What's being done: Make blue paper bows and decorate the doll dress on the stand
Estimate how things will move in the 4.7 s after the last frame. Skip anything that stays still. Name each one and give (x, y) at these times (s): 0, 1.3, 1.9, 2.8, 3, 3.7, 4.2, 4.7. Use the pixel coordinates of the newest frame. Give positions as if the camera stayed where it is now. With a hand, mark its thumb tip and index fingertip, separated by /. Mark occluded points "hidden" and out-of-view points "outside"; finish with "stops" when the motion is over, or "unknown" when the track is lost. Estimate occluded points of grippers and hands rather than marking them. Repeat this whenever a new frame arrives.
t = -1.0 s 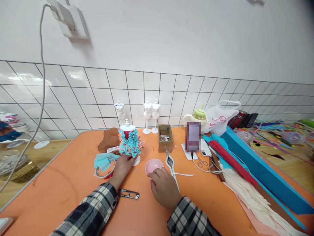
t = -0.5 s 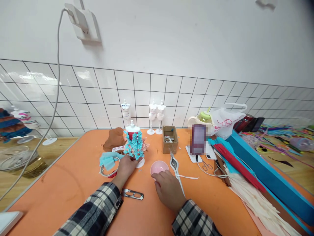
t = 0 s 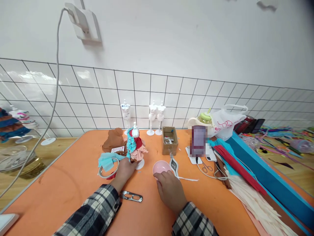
black thread snips: (132, 197) (130, 197) (129, 202) (149, 181) (153, 184) (147, 193) (150, 185) (147, 187)
small light blue paper piece: (105, 161) (105, 161) (103, 162) (124, 173) (139, 183) (135, 203) (136, 199) (133, 198)
left hand: (139, 159)/(137, 160) (129, 167)/(131, 165) (105, 163)/(100, 157) (121, 173)/(125, 168) (133, 182)/(138, 174) (138, 196)/(141, 186) (133, 195)/(133, 195) (130, 198)/(141, 195)
right hand: (159, 181)/(154, 177) (140, 205)/(135, 193) (137, 203)/(129, 198) (148, 186)/(143, 184) (143, 188)/(143, 180) (146, 196)/(144, 194) (149, 188)/(145, 189) (150, 190)/(147, 184)

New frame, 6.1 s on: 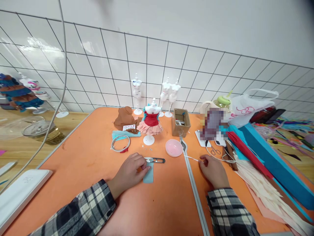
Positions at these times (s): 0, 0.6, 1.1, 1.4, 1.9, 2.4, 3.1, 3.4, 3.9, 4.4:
long white twist tie: (193, 159) (183, 164) (172, 171) (162, 177) (171, 156) (176, 156) (187, 150) (189, 152) (193, 156) (193, 156)
left hand: (149, 167)/(143, 171) (158, 185)/(163, 174) (159, 177)/(162, 177) (158, 178)/(162, 180) (160, 177)/(163, 160) (164, 188)/(168, 165) (164, 196)/(175, 177) (164, 193)/(174, 180) (152, 167)/(156, 173) (153, 168)/(156, 175)
right hand: (201, 160)/(201, 161) (193, 173)/(194, 177) (166, 176)/(163, 170) (166, 175)/(162, 177) (167, 170)/(179, 149) (171, 166)/(179, 151) (187, 152)/(190, 140) (187, 151)/(192, 138) (160, 174)/(152, 165) (160, 175)/(151, 167)

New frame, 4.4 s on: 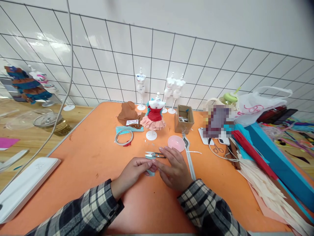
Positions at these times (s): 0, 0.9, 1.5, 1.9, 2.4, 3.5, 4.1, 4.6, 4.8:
short white twist tie piece: (153, 162) (152, 160) (154, 162) (156, 166) (159, 167) (155, 165) (155, 165) (152, 161) (151, 158)
left hand: (154, 162)/(157, 168) (154, 161)/(156, 168) (155, 164)/(156, 170) (158, 169)/(160, 176) (158, 170)/(161, 176) (151, 166)/(151, 173) (152, 166)/(150, 173) (149, 161)/(149, 169) (149, 159)/(149, 167)
right hand: (161, 169)/(153, 161) (161, 168)/(152, 159) (160, 166)/(157, 153) (166, 160)/(162, 154) (167, 159)/(163, 153) (165, 166)/(162, 158) (165, 166)/(161, 158) (163, 164)/(160, 164) (166, 160)/(161, 159)

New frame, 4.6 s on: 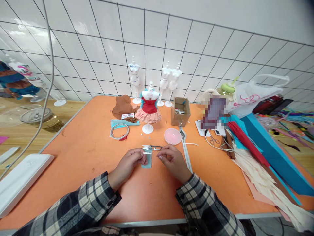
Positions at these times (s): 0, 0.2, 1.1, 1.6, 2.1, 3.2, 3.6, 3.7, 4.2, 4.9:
short white twist tie piece: (147, 153) (147, 151) (157, 165) (186, 101) (182, 104) hidden hidden hidden hidden hidden
left hand: (144, 154)/(144, 162) (144, 152)/(145, 160) (153, 168)/(155, 174) (159, 173)/(160, 177) (158, 176)/(159, 180) (146, 159)/(148, 156) (150, 160)/(151, 154) (150, 160)/(151, 157) (149, 159)/(148, 160) (149, 158)/(146, 164)
right hand: (159, 156)/(156, 157) (162, 152)/(157, 152) (162, 149)/(162, 141) (186, 101)/(190, 95) (182, 102)/(184, 97) (150, 152)/(151, 155) (151, 159)/(151, 160) (151, 159)/(151, 161) (152, 159)/(153, 162) (150, 160)/(148, 159)

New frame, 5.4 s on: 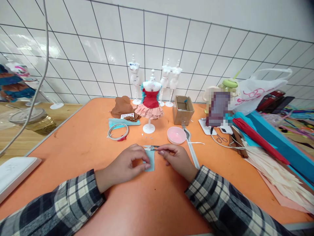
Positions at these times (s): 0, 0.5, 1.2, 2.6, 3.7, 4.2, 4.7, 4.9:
small light blue paper piece: (150, 161) (150, 161) (147, 166) (148, 166) (149, 166) (147, 165) (145, 164) (143, 163)
left hand: (149, 164)/(150, 164) (149, 172)/(153, 163) (153, 164)/(156, 159) (151, 160)/(152, 163) (152, 162)/(153, 166) (147, 155)/(153, 152) (146, 149)/(147, 150) (145, 148)/(146, 148)
right hand: (159, 152)/(156, 152) (162, 155)/(157, 143) (175, 153)/(175, 154) (195, 143)/(192, 142) (194, 146)/(190, 146) (195, 148)/(190, 147) (185, 156)/(181, 153) (147, 180)/(146, 171)

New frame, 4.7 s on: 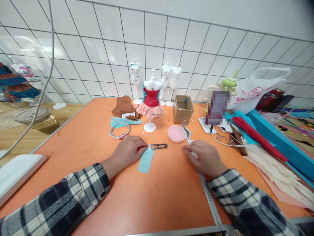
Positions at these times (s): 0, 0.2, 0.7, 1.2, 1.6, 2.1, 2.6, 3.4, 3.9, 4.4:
black thread snips: (158, 146) (156, 147) (145, 133) stops
small light blue paper piece: (146, 161) (144, 161) (146, 157) (148, 153) (153, 147) stops
left hand: (147, 147)/(148, 148) (147, 145)/(147, 146) (139, 140)/(140, 133) (148, 165)/(151, 164) (151, 156)/(153, 158) stops
right hand: (185, 153)/(181, 151) (148, 176)/(147, 168) (150, 171)/(148, 166) (155, 164)/(153, 163) (158, 155)/(156, 155) stops

